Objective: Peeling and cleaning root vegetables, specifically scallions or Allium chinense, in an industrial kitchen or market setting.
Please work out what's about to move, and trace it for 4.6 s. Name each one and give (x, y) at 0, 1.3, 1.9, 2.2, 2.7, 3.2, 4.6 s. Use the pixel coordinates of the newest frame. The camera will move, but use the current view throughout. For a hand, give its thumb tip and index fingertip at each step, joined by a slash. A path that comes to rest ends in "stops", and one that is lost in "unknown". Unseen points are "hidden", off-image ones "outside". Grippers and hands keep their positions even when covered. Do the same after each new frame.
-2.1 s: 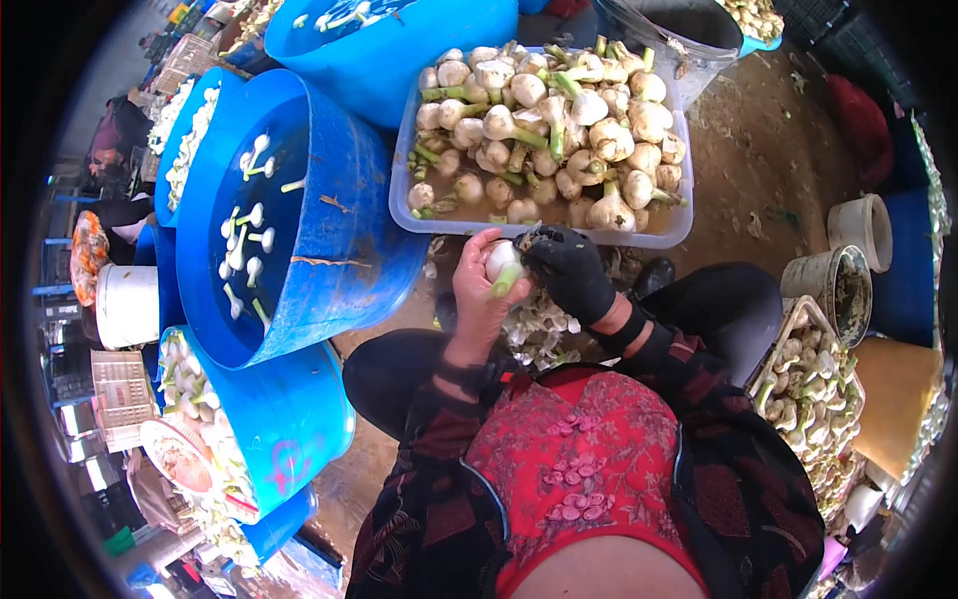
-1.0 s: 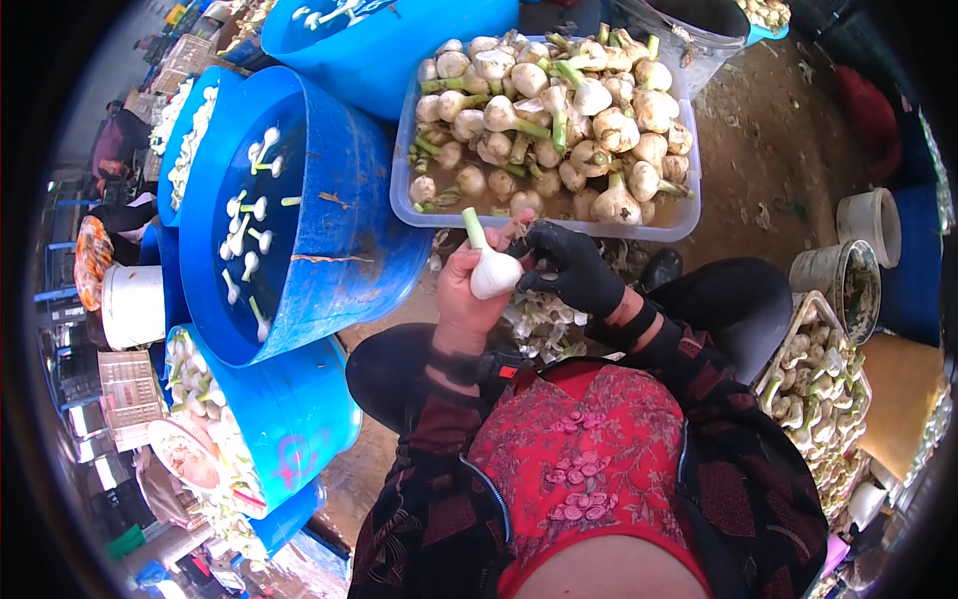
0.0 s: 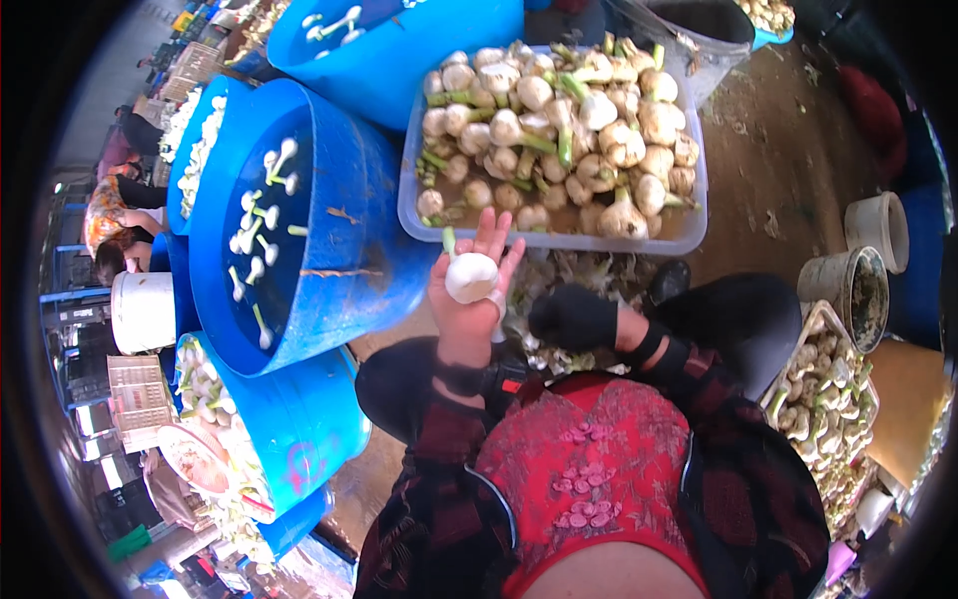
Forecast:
white garlic bulb with green stem: hidden (531, 206) (534, 257) (534, 258) (523, 249) (531, 258) (476, 264)
left hand: (445, 254)/(459, 249) (537, 214)/(524, 187) (556, 281)/(536, 247) (542, 278)/(533, 244) (503, 242)/(539, 250) (525, 259)/(530, 248) (437, 240)/(463, 240)
right hand: (546, 334)/(542, 328) (551, 232)/(561, 213) (539, 233)/(541, 238) (550, 242)/(539, 231) (541, 259)/(537, 248) (559, 237)/(555, 232) (561, 323)/(554, 319)

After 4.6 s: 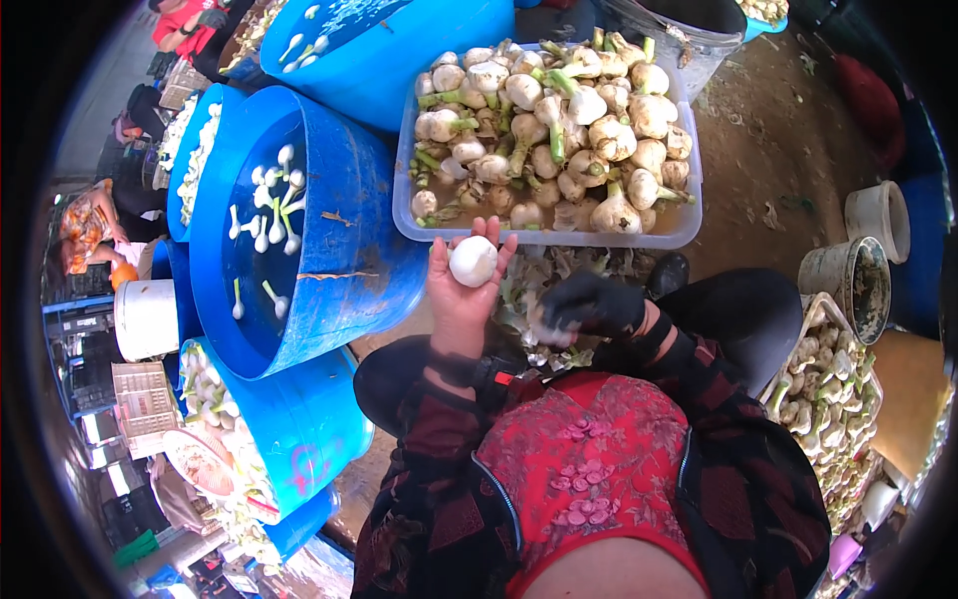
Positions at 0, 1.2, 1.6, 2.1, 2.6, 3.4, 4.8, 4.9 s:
white garlic bulb with green stem: hidden (540, 234) (534, 255) (525, 261) (516, 259) (508, 266) hidden hidden
white garlic bulb with green stem: (491, 168) (491, 168) (491, 168) (491, 168) (491, 168) (491, 168) (490, 167) (509, 154)
left hand: (434, 237)/(459, 237) (552, 264)/(546, 224) (555, 281)/(530, 233) (505, 242)/(525, 234) (521, 253)/(524, 238) (531, 279)/(506, 240) (502, 184)/(494, 153) (528, 183)/(524, 155)
right hand: (557, 318)/(550, 315) (557, 220)/(554, 208) (540, 234)/(536, 236) (546, 254)/(541, 238) (539, 255)/(538, 238) (537, 270)/(533, 237) (522, 329)/(510, 318) (532, 315)/(523, 305)

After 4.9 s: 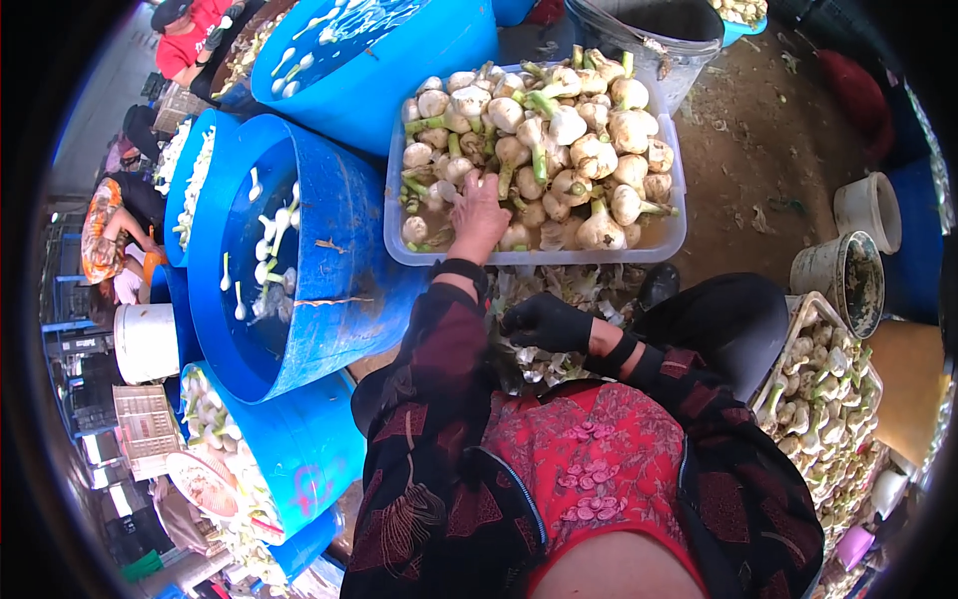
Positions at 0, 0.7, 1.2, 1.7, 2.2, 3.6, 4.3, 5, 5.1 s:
white garlic bulb with green stem: (477, 181) (507, 284) (492, 294) (493, 289) (484, 302) (453, 302) (474, 314) (446, 291) (449, 285)
left hand: (500, 208)/(494, 180) (525, 294)/(498, 261) (462, 276)/(491, 268) (464, 270)/(507, 278) (497, 322)/(490, 270) (433, 284)/(447, 277) (458, 276)/(476, 285) (416, 269)/(438, 260) (424, 268)/(454, 257)
right hand: (514, 340)/(504, 331) (512, 255)/(516, 257) (521, 283)/(516, 274) (524, 269)/(523, 256) (539, 294)/(523, 278) (514, 342)/(509, 320) (506, 321)/(506, 292) (511, 374)/(507, 362) (514, 379)/(510, 370)

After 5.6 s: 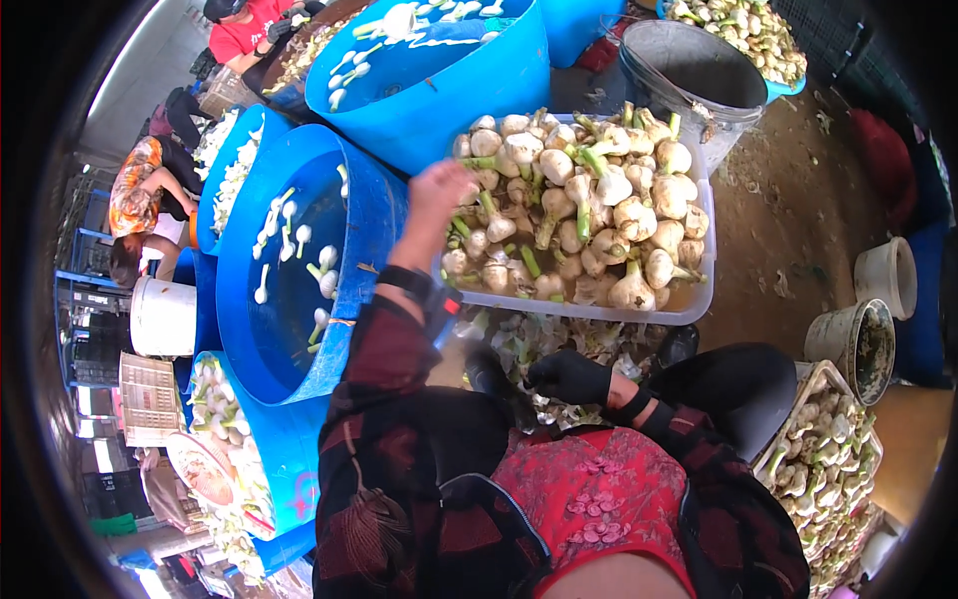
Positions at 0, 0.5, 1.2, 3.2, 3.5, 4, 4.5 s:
white garlic bulb with green stem: hidden hidden hidden (495, 356) (535, 342) (458, 326) hidden
left hand: (465, 183)/(461, 173) (546, 249)/(540, 241) (516, 312)/(493, 305) (505, 356)/(518, 339) (537, 342)/(542, 323) (434, 320)/(463, 294) (494, 233)/(475, 222)

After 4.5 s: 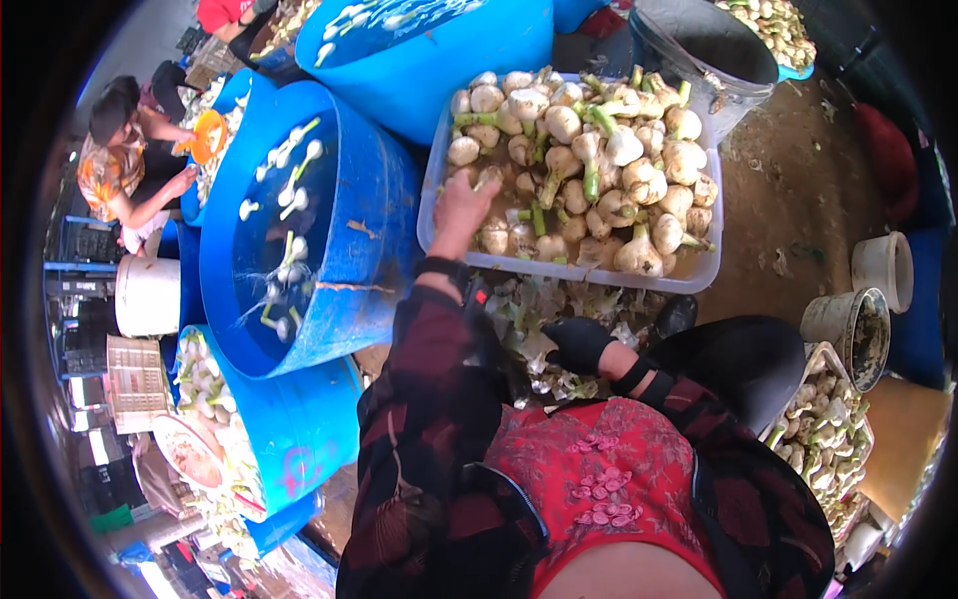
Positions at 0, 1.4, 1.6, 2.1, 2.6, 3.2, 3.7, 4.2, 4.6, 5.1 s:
white garlic bulb with green stem: (486, 180) (553, 298) (548, 296) (544, 294) (531, 306) (533, 301) (528, 307) (531, 301) (536, 300) (546, 311)
left hand: (494, 184)/(473, 173) (567, 314)/(548, 278) (561, 311)/(547, 276) (549, 306)/(541, 275) (512, 282)/(546, 284) (524, 284)/(553, 296) (546, 312)/(535, 281) (554, 315)/(526, 280) (551, 322)/(541, 286) (553, 334)/(554, 290)
right hand: (554, 355)/(551, 336) (551, 268)/(565, 281) (553, 276)/(558, 287) (558, 281)/(561, 294) (558, 309)/(555, 285) (569, 291)/(562, 282) (563, 293)/(566, 280) (558, 301)/(554, 285) (569, 288)/(571, 272) (572, 282)/(576, 273)

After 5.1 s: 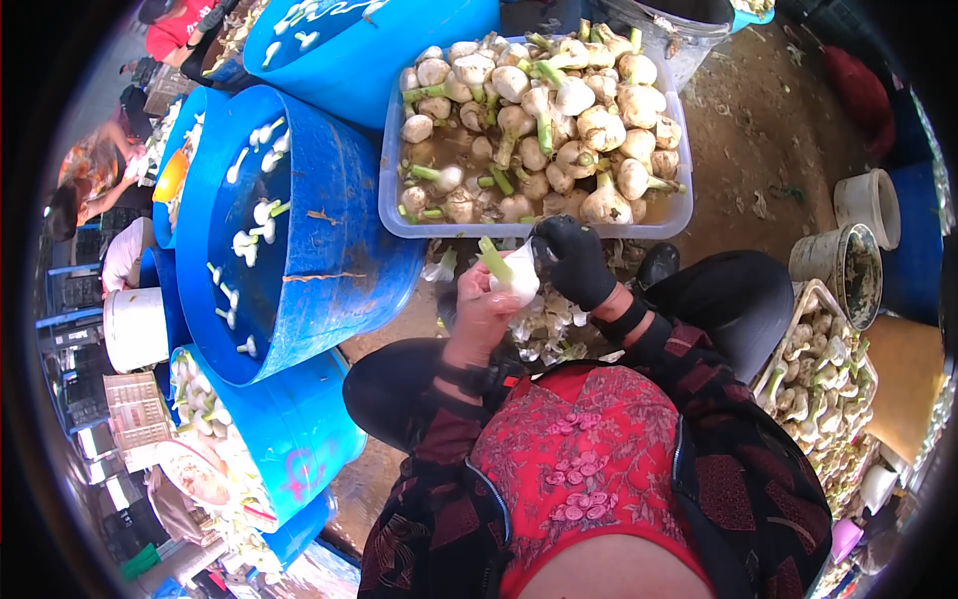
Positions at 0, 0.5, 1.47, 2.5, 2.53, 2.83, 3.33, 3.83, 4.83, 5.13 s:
white garlic bulb with green stem: (512, 274) (493, 277) (285, 273) hidden hidden hidden hidden hidden hidden hidden
white garlic bulb with green stem: (448, 178) (448, 178) (448, 178) (463, 188) (465, 197) (490, 243) (513, 253) (509, 262) (510, 279) (514, 284)
left hand: (520, 295)/(517, 252) (465, 251)/(490, 251) (270, 289)/(296, 242) (429, 165)/(464, 159) (434, 175)/(466, 165) (469, 239)/(487, 226) (534, 270)/(503, 239) (500, 263)/(501, 242) (489, 256)/(524, 256) (487, 256)/(528, 262)
right hand: (535, 241)/(538, 232) (532, 288)/(533, 263) (510, 296)/(505, 289) (510, 196)/(514, 171) (512, 195)/(513, 172) (519, 216)/(518, 195) (531, 232)/(527, 244) (530, 248)/(520, 238) (535, 280)/(520, 260) (537, 282)/(525, 263)

